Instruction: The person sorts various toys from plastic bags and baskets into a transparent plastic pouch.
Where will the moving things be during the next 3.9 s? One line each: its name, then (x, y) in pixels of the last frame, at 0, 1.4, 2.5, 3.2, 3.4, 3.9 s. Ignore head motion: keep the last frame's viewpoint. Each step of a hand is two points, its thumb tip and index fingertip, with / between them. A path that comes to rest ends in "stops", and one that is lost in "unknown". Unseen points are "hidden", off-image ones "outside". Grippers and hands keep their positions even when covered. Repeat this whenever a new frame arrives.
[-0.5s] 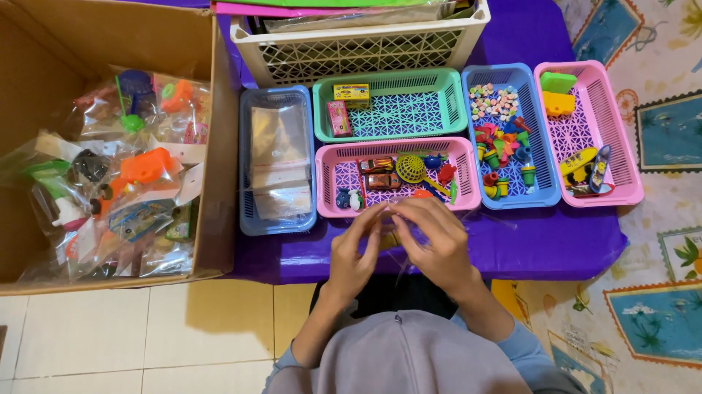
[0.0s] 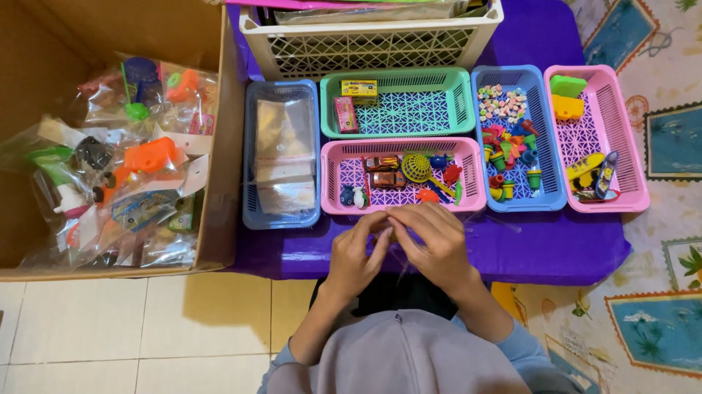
transparent plastic pouch: (404, 241) (396, 245) (418, 250) (413, 244) (414, 242) (407, 241)
left hand: (389, 230)/(390, 213) (389, 231)/(393, 225) (400, 240)/(417, 232) (398, 234)/(411, 226) (397, 236)/(409, 227) (392, 234)/(402, 224)
right hand: (390, 215)/(386, 216) (393, 225)/(387, 223) (420, 233)/(414, 229) (412, 227)/(408, 219) (411, 228)/(410, 213) (405, 224)/(402, 220)

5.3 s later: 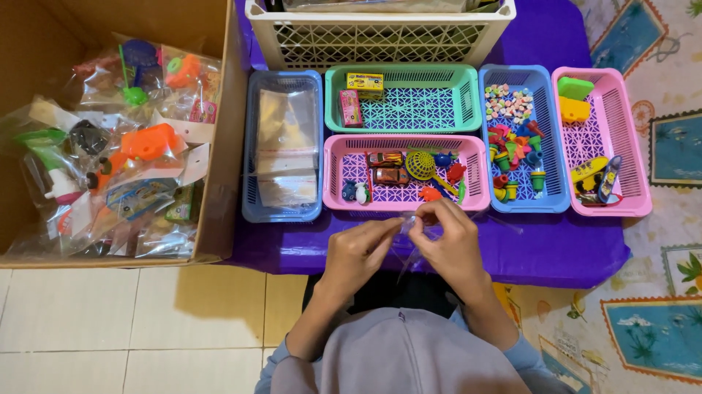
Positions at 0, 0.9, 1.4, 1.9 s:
left hand: (392, 232)/(404, 224) (343, 205)/(348, 198) (330, 202)/(333, 192) (333, 203)/(336, 194)
right hand: (419, 218)/(417, 218) (468, 200)/(468, 200) (479, 213)/(482, 213) (455, 221)/(459, 219)

